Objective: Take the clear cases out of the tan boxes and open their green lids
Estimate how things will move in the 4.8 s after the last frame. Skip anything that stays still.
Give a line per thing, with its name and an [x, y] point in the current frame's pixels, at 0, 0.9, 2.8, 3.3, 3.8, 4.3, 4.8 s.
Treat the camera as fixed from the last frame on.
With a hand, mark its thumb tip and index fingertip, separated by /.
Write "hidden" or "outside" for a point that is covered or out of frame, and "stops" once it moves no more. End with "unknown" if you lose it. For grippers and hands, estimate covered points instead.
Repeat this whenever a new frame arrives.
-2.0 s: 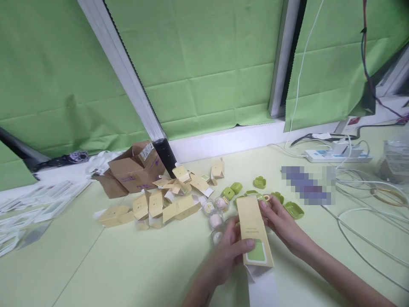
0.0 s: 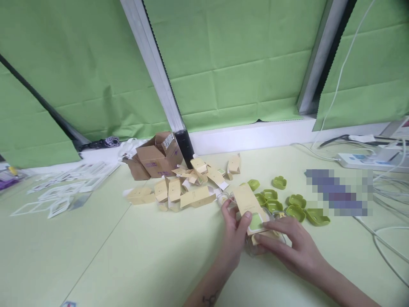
tan box with green label: [253, 218] [268, 231] [276, 160] stops
green lid: [317, 217] [317, 217] [317, 217] [318, 217] [288, 234] [259, 211] [275, 221]
left hand: [247, 211]/[233, 198] [271, 249]/[254, 209] unknown

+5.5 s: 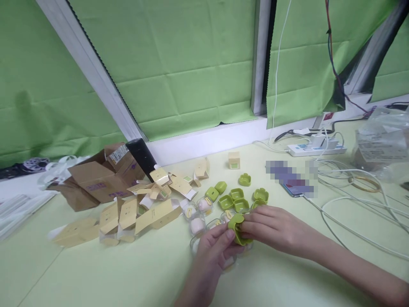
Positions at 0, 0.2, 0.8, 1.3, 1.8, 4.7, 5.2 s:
green lid: [240, 229] [241, 230] [246, 234] [243, 249] [226, 236] hidden [223, 232]
white egg-shaped sponge: hidden hidden hidden hidden hidden [256, 219] [254, 200]
clear plastic case: [250, 224] [250, 224] [250, 224] [250, 224] [250, 224] [254, 222] [256, 203]
left hand: [236, 230]/[241, 226] [237, 230]/[243, 228] [240, 236]/[243, 231] [246, 250]/[236, 245] [218, 225]/[214, 232] unknown
right hand: [250, 233]/[238, 233] [249, 231]/[243, 229] [249, 228]/[246, 235] [252, 272]/[248, 240] [253, 229]/[239, 214] [261, 225]/[255, 219] [253, 188]/[255, 198]

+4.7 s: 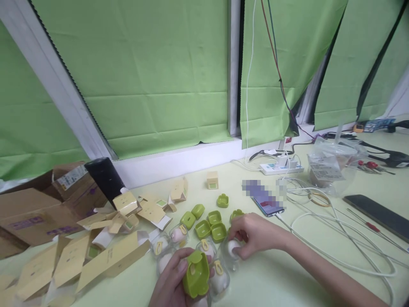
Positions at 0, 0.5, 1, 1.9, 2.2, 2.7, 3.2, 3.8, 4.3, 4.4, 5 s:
green lid: hidden [196, 274] [193, 267] [202, 289] [200, 279] [203, 277] [201, 276] [206, 269] [205, 268] [205, 269] [200, 277]
white egg-shaped sponge: [234, 249] [231, 227] [227, 221] [213, 287] [204, 295] [207, 299] [201, 294] [202, 291] [206, 293] [206, 293] [209, 285]
clear plastic case: [231, 254] [232, 233] [221, 254] stops
right hand: [239, 256]/[233, 250] [229, 214]/[233, 224] [226, 222]/[224, 216] [216, 306]/[207, 287] outside/[197, 301] [217, 305]/[217, 306] [213, 306]/[211, 299] [225, 276]/[222, 280] [222, 288]/[210, 265] [223, 289]/[209, 265] [217, 300]/[202, 287]

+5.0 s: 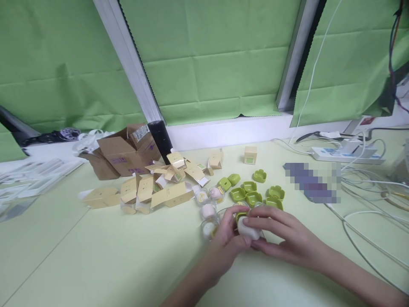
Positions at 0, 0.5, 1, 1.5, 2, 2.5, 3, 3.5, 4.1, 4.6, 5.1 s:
tan box with green label: [170, 195] [170, 195] [170, 195] [170, 195] [170, 195] [170, 195] [170, 195] [160, 198] [198, 185] [219, 206] [208, 206]
green lid: [242, 221] [246, 223] [247, 226] [249, 228] [257, 220] [291, 197] [268, 207] [268, 212] [275, 172] [240, 169] [249, 164]
white egg-shaped sponge: [249, 228] [254, 229] [259, 232] [258, 233] [259, 227] [282, 198] hidden hidden [266, 177] hidden hidden
clear plastic case: [262, 211] [262, 211] [262, 211] [262, 211] [262, 211] [262, 211] [265, 219] [264, 221] [270, 178] [235, 173] [243, 171]
small yellow loop: hidden hidden hidden hidden hidden hidden hidden hidden [285, 168] [248, 163] [259, 158]
left hand: [254, 242]/[249, 213] [250, 233]/[254, 215] [254, 236]/[247, 221] [254, 239]/[247, 224] [251, 229]/[249, 208] [238, 217]/[240, 204] [237, 221]/[241, 209] [197, 195]/[200, 189] [194, 198]/[200, 177] [200, 194]/[215, 188] [196, 196]/[216, 198]
right hand: [255, 240]/[246, 227] [259, 241]/[258, 229] [256, 241]/[248, 232] [257, 242]/[251, 241] [256, 245]/[249, 215] [277, 208]/[275, 188] [273, 222]/[257, 206] [270, 228]/[258, 213] [268, 182]/[265, 164] [229, 181]/[230, 161] [242, 175]/[241, 155]

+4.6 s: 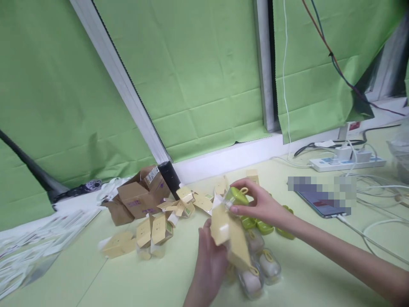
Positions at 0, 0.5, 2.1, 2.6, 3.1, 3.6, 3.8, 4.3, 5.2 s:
tan box with green label: [229, 236] [218, 237] [240, 244] [225, 237] [217, 231] [221, 236] [226, 235] [231, 241] [237, 241]
small yellow loop: [244, 191] [251, 186] hidden hidden hidden hidden hidden hidden hidden
left hand: [209, 227]/[222, 218] [206, 229]/[224, 228] [233, 239]/[232, 219] [220, 227]/[229, 222] [212, 224]/[215, 214] [222, 234]/[213, 217] [234, 243]/[220, 223] [228, 241]/[219, 224] [243, 257]/[226, 221]
right hand: [230, 210]/[230, 191] [240, 204]/[238, 184] unknown

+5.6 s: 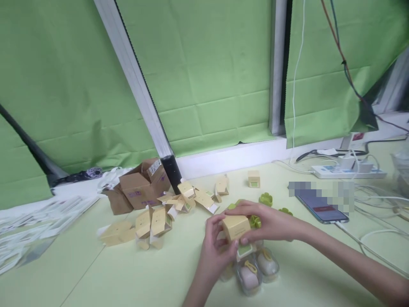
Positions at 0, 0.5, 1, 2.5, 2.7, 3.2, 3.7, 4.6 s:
tan box with green label: [238, 234] [270, 178] stops
green lid: [255, 222] [255, 222] [261, 226] [260, 219] [267, 215] [276, 220] [276, 228] [231, 217]
small yellow loop: [266, 255] [266, 255] [266, 255] [266, 224] hidden hidden hidden hidden
left hand: [236, 236]/[222, 216] [221, 221]/[220, 219] [226, 226]/[228, 225] [250, 236]/[250, 226] [257, 242]/[255, 231] [265, 251]/[259, 240] [269, 260]/[270, 258] [221, 220]/[223, 213]
right hand: [243, 240]/[227, 211] [266, 171]/[266, 166] [268, 230]/[270, 231] [266, 229]/[260, 217] [266, 235]/[260, 232] [267, 237]/[264, 239] [273, 267]/[268, 264] [281, 280]/[266, 258]

